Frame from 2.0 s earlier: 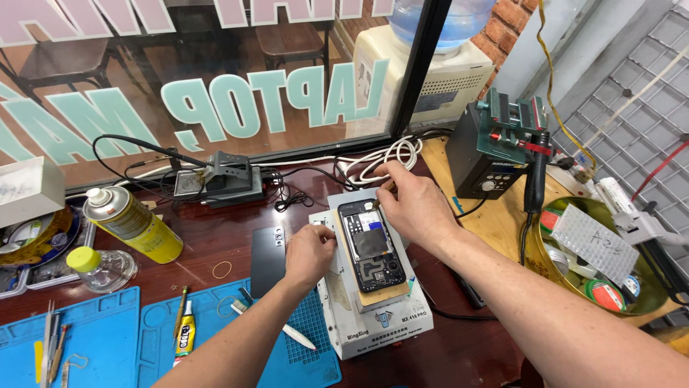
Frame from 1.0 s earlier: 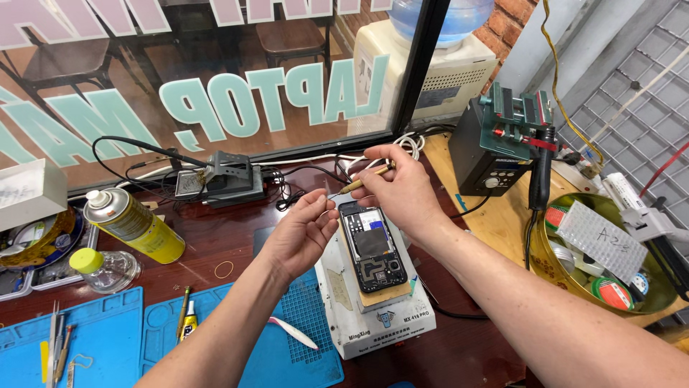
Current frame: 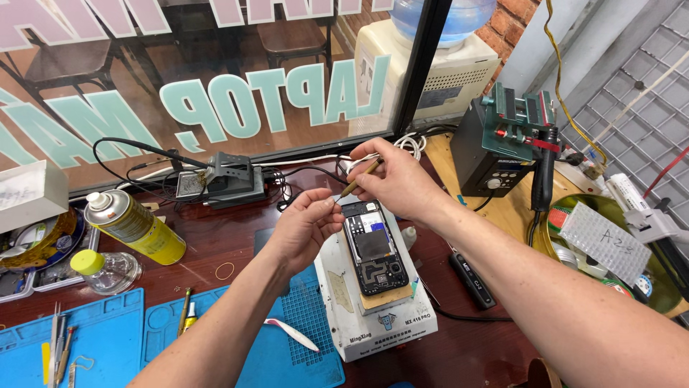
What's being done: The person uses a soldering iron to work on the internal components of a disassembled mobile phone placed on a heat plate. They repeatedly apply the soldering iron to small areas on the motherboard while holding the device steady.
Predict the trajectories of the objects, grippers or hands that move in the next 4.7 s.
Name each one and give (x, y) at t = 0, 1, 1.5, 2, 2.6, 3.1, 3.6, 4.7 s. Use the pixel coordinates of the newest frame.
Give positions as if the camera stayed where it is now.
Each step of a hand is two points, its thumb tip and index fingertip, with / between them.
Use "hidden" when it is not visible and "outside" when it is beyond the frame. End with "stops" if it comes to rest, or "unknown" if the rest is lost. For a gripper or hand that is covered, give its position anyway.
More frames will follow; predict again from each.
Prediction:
brass precision screwdriver: (358, 179) (349, 184) (344, 183) (344, 179) (344, 176) (355, 177) (367, 179) (384, 184)
left hand: (329, 200)/(329, 193) (322, 222)/(343, 183) (341, 215)/(338, 182) (342, 216)/(340, 184) (341, 218)/(340, 187) (342, 221)/(339, 189) (315, 229)/(313, 224) (335, 235)/(332, 232)
right hand: (356, 175)/(353, 161) (346, 181)/(339, 168) (339, 186)/(341, 172) (341, 184)/(336, 170) (340, 184)/(349, 173) (343, 187)/(338, 173) (366, 178)/(365, 159) (378, 184)/(378, 166)

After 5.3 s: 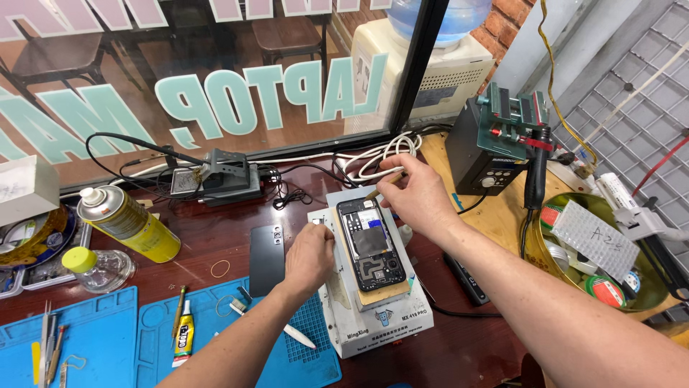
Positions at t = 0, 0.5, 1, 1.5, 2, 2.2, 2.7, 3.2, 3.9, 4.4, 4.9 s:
brass precision screwdriver: (388, 182) (369, 178) (365, 178) (363, 181) (362, 185) (359, 186) (358, 186) (349, 187) (348, 189) (347, 189) (340, 192)
left hand: (331, 240)/(329, 242) (317, 205)/(317, 201) (316, 194)/(318, 191) (323, 201)/(324, 197) (329, 205)/(329, 200) (330, 198)/(333, 195) (341, 227)/(331, 206) (342, 227)/(335, 204) (338, 217)/(336, 211) (339, 215)/(337, 211) (342, 222)/(339, 212)
right hand: (379, 185)/(379, 169) (365, 176)/(366, 161) (362, 172)/(363, 155) (362, 181)/(357, 158) (358, 183)/(355, 164) (355, 182)/(352, 162) (357, 191)/(349, 173) (350, 193)/(339, 177) (349, 194)/(338, 178) (349, 194)/(341, 178) (343, 189)/(331, 175)

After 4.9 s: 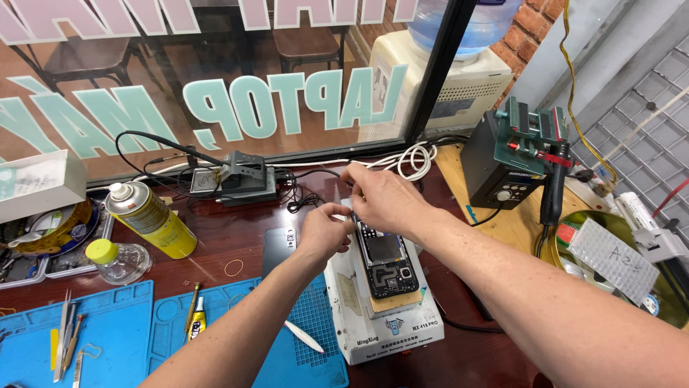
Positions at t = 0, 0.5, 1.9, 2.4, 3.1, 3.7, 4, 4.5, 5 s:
brass precision screwdriver: (356, 196) (359, 191) (362, 191) (379, 177) (383, 183) (381, 178) (378, 183) (373, 185) (373, 185)
left hand: (355, 227)/(352, 216) (336, 244)/(338, 236) (335, 223)/(329, 217) (333, 190)/(337, 185) (336, 198)/(338, 195) (353, 210)/(369, 182) (347, 216)/(375, 181) (348, 217)/(366, 185) (351, 214)/(362, 210)
right hand: (359, 194)/(348, 179) (356, 196)/(356, 181) (359, 193)/(353, 176) (381, 167)/(383, 148) (381, 176)/(384, 159) (382, 181)/(375, 163) (381, 184)/(372, 167) (369, 189)/(369, 176) (377, 184)/(370, 173)

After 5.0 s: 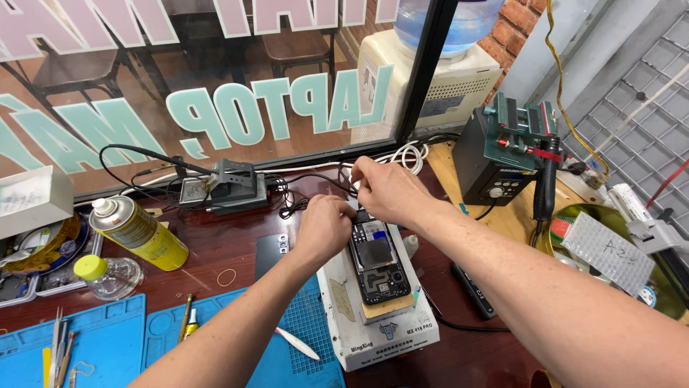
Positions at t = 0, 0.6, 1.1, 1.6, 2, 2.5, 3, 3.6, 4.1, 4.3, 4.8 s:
brass precision screwdriver: (362, 189) (356, 186) (357, 189) (370, 189) (376, 189) (378, 191) (368, 189) stops
left hand: (343, 218)/(354, 214) (346, 231)/(354, 228) (340, 223)/(356, 211) (323, 249)/(328, 238) (338, 257)/(329, 253) (333, 247)/(332, 247) (323, 210)/(323, 220) (324, 203)/(328, 210) (325, 201)/(328, 209) (325, 201)/(329, 209) (331, 202)/(334, 209)
right hand: (366, 187)/(359, 177) (353, 192)/(355, 174) (363, 189)/(356, 176) (366, 189)/(361, 174) (373, 193)/(372, 176) (371, 194)/(370, 180) (365, 183)/(365, 170) stops

